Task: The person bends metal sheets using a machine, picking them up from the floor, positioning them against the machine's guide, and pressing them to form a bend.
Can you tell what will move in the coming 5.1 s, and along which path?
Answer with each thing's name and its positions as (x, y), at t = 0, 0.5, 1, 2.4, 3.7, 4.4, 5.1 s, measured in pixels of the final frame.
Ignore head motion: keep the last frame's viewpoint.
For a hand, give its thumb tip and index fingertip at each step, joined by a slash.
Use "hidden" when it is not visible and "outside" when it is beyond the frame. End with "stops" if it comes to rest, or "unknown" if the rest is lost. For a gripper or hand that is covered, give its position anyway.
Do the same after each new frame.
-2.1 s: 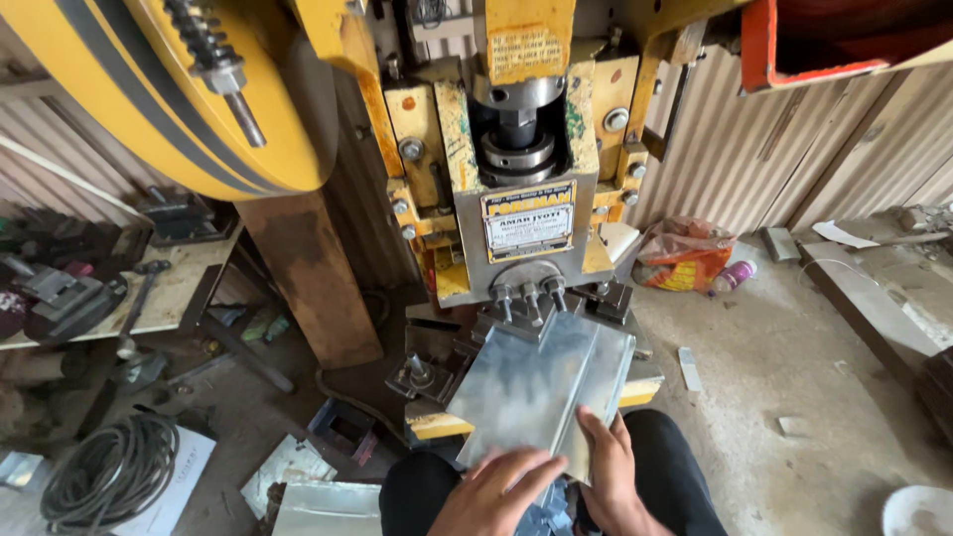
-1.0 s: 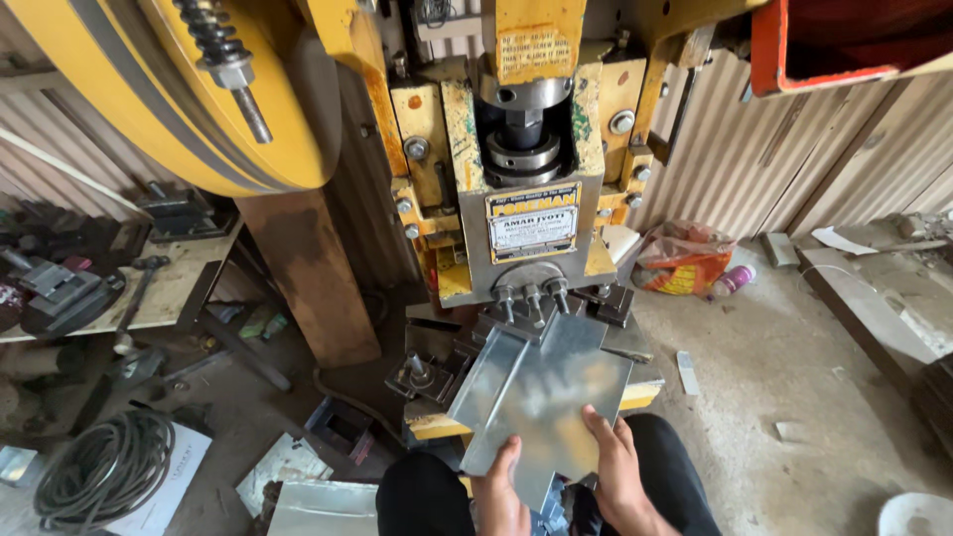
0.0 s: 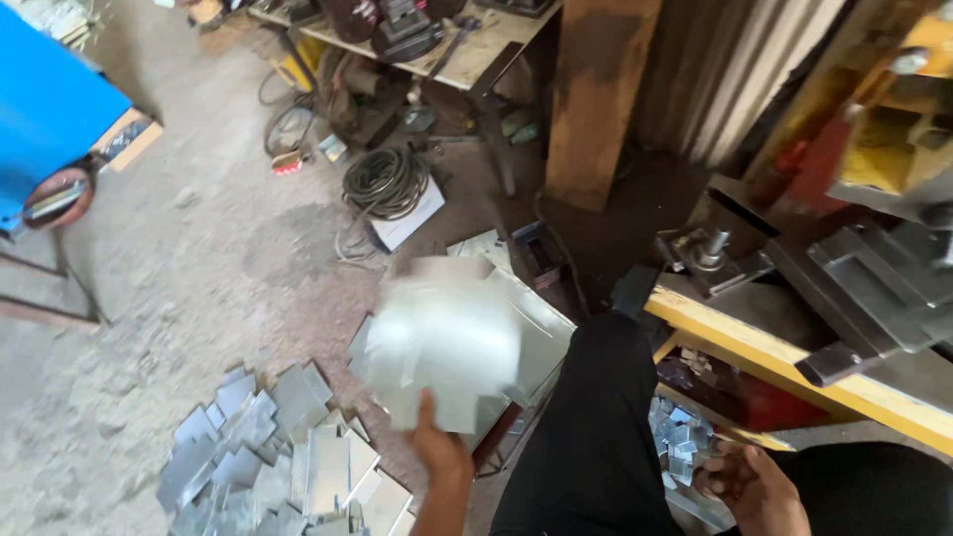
notched galvanized metal sheet: (444, 345) (339, 445) (339, 445) (339, 445) hidden hidden hidden
galvanized metal sheet: hidden (437, 387) (441, 389) (448, 392) (865, 459) (873, 393) (823, 404)
left hand: (429, 396)/(425, 382) (448, 432)/(425, 439) (445, 424)/(422, 452) (443, 415)/(412, 431) (776, 359)/(771, 342) (807, 419)/(886, 409) (789, 438)/(768, 400)
right hand: (757, 449)/(726, 445) (699, 434)/(675, 439) (710, 439)/(684, 444) (718, 437)/(692, 443) outside/(913, 515) outside/(883, 430) outside/(930, 432)

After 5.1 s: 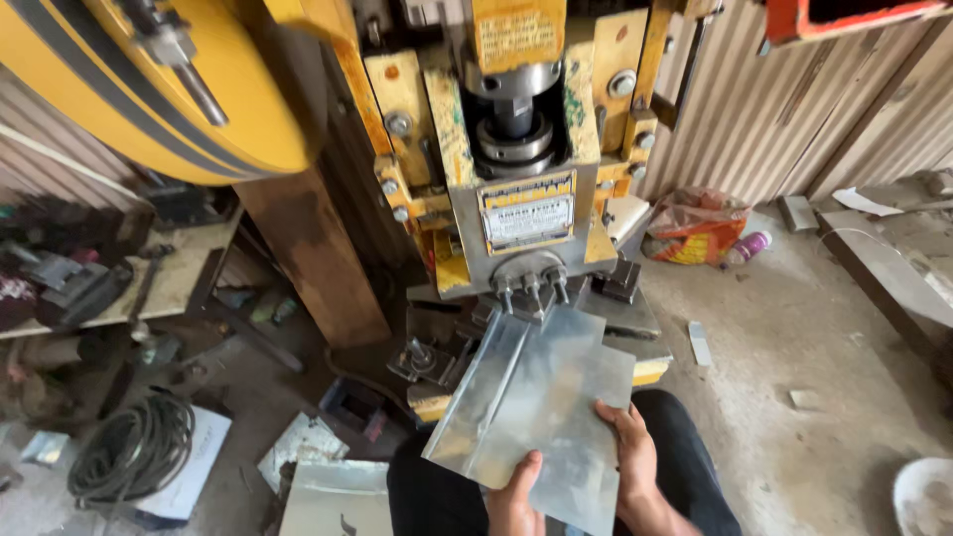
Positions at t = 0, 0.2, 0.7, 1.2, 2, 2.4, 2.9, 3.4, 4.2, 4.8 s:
galvanized metal sheet: (536, 412) (540, 407) (538, 386) (542, 387) (538, 394) (528, 412) (565, 406) (561, 356) (558, 420) (543, 377)
left hand: (531, 454)/(517, 428) (535, 451)/(512, 416) (531, 438)/(533, 407) (526, 420)/(526, 408) (519, 428)/(517, 411) (523, 442)/(515, 419) (530, 510)/(540, 488) (538, 421)/(552, 382) (549, 458)/(549, 430) (525, 416)/(509, 401)
right hand: (604, 401)/(593, 390) (602, 404)/(589, 392) (600, 376)/(593, 366) (646, 376)/(592, 379) (585, 415)/(596, 364) (611, 424)/(593, 381) (612, 443)/(619, 418) (601, 371)/(599, 358) (621, 460)/(629, 432) (604, 366)/(598, 356)

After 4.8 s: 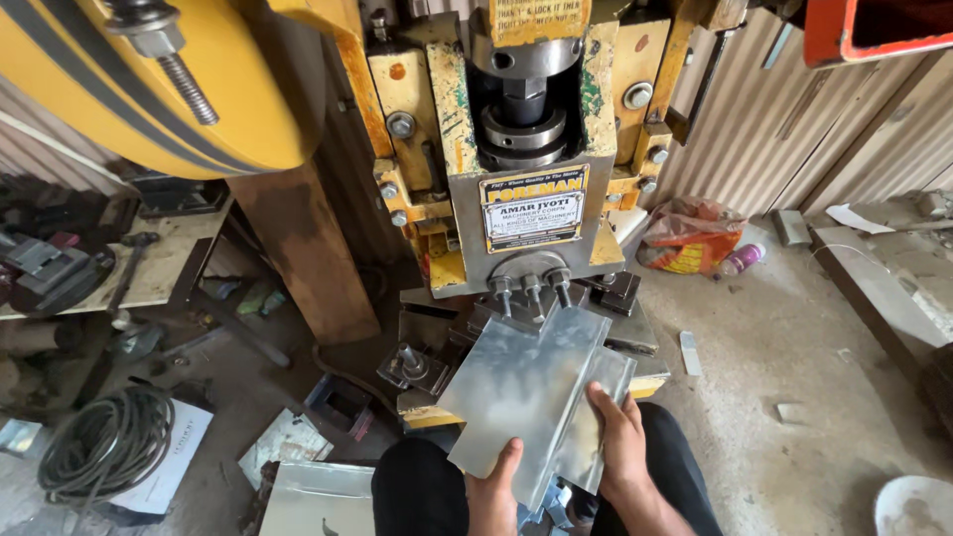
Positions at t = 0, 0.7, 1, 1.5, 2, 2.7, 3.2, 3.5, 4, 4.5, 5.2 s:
galvanized metal sheet: (536, 402) (538, 397) (458, 512) outside outside outside outside outside outside outside hidden
galvanized metal sheet: hidden hidden outside outside outside outside outside outside outside outside (538, 482)
left hand: (514, 437)/(498, 420) (511, 441)/(504, 429) outside outside outside outside outside outside outside outside (456, 387)/(453, 372)
right hand: (597, 388)/(591, 378) (603, 395)/(602, 384) (547, 522)/(517, 525) (496, 523)/(491, 534) (532, 526)/(524, 535) (524, 530)/outside (525, 523)/outside (523, 528)/outside (529, 530)/outside (524, 529)/outside outside/(603, 500)

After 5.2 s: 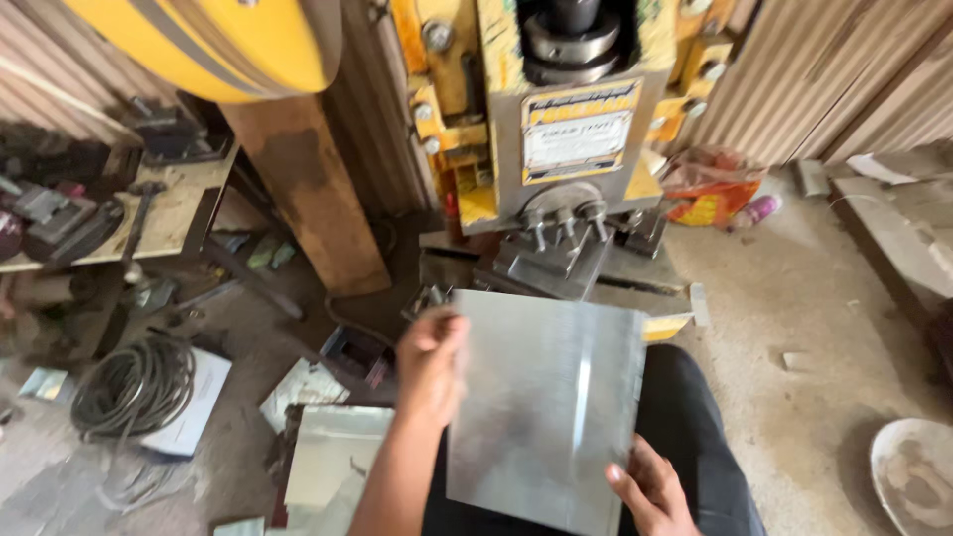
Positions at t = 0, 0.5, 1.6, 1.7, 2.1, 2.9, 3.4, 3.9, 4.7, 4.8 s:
galvanized metal sheet: (543, 409) (567, 338) (565, 392) (562, 390) (552, 350) (577, 374) (565, 336) (577, 317) (554, 327) (557, 322)
left hand: (465, 321)/(461, 308) (532, 420)/(528, 372) (558, 459)/(558, 430) (552, 435)/(550, 407) (540, 379)/(526, 358) (537, 457)/(543, 413) (561, 458)/(560, 406) (554, 375)/(562, 347) (522, 357)/(518, 345) (522, 354)/(516, 344)
right hand: (612, 463)/(603, 428) (627, 365)/(630, 344) (614, 434)/(612, 410) (627, 422)/(624, 410) (618, 340)/(604, 335) (628, 413)/(638, 394) (614, 346)/(609, 330) (638, 338)/(616, 325) (619, 325)/(614, 309) (619, 319)/(612, 305)

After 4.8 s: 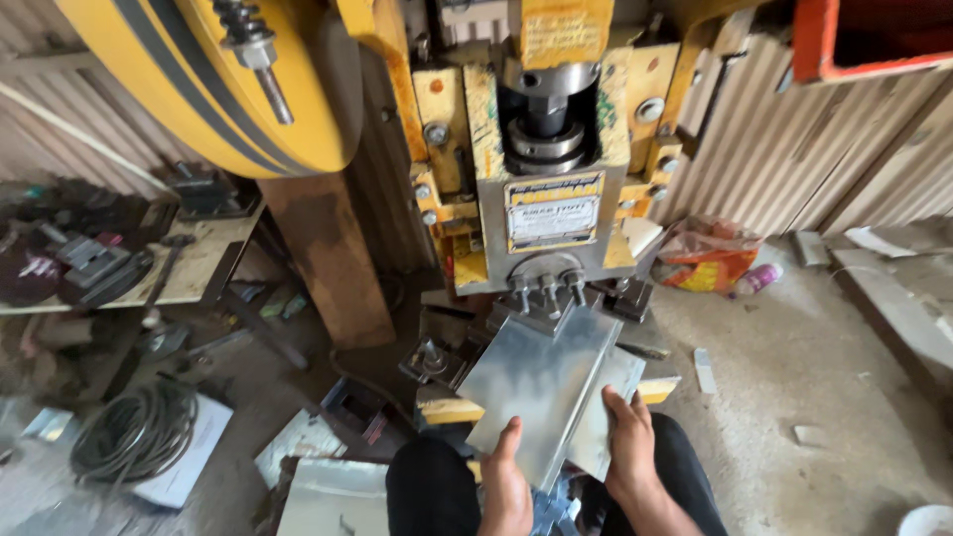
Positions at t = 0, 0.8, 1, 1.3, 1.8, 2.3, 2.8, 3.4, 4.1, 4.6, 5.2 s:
galvanized metal sheet: (551, 390) outside outside outside stops
galvanized metal sheet: hidden hidden outside outside outside (533, 473) (550, 408) (549, 470) (544, 408) (534, 417) (560, 429)
left hand: (515, 421)/(512, 410) outside outside outside outside (470, 421)/(475, 420) outside/(547, 442) (506, 511)/(510, 477) (531, 436)/(516, 417) (526, 450)/(514, 432) outside/(548, 501)
right hand: (609, 390)/(604, 375) (552, 467)/(539, 481) (542, 474)/(530, 490) (555, 476)/(542, 489) (579, 492)/(566, 499) outside/(584, 498) (581, 447)/(580, 423) (606, 482)/(582, 461) (607, 397)/(594, 388) (629, 425)/(621, 375) (592, 470)/(598, 442)

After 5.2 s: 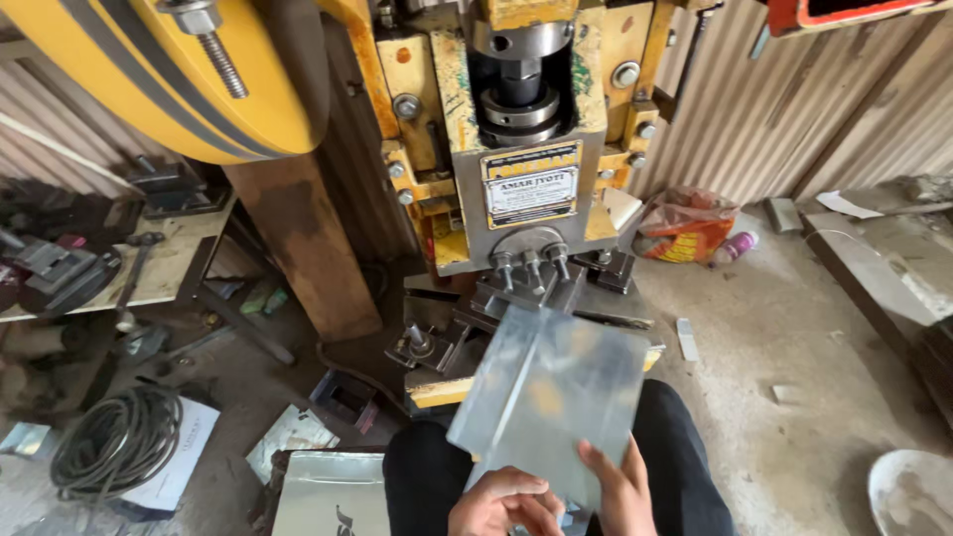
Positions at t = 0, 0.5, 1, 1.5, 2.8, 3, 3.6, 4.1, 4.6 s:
galvanized metal sheet: (554, 405) (550, 365) (564, 424) (536, 394) outside outside outside outside hidden
metal sheet with JSW logo: (332, 497) (332, 497) (332, 497) (332, 497) (332, 497) (332, 497) (320, 509) (302, 486) (405, 459)
left hand: (540, 519)/(545, 477) (526, 426)/(552, 392) (523, 507)/(529, 474) (508, 444)/(510, 426) outside outside (354, 530)/outside (320, 492)/(313, 507) (352, 526)/(356, 514)
right hand: (587, 444)/(591, 416) (576, 388)/(581, 368) (608, 432)/(583, 424) (590, 398)/(584, 383) (532, 459)/(519, 469) (523, 465)/(511, 479) (550, 453)/(537, 463) (539, 459)/(526, 471) (548, 509)/(535, 488)

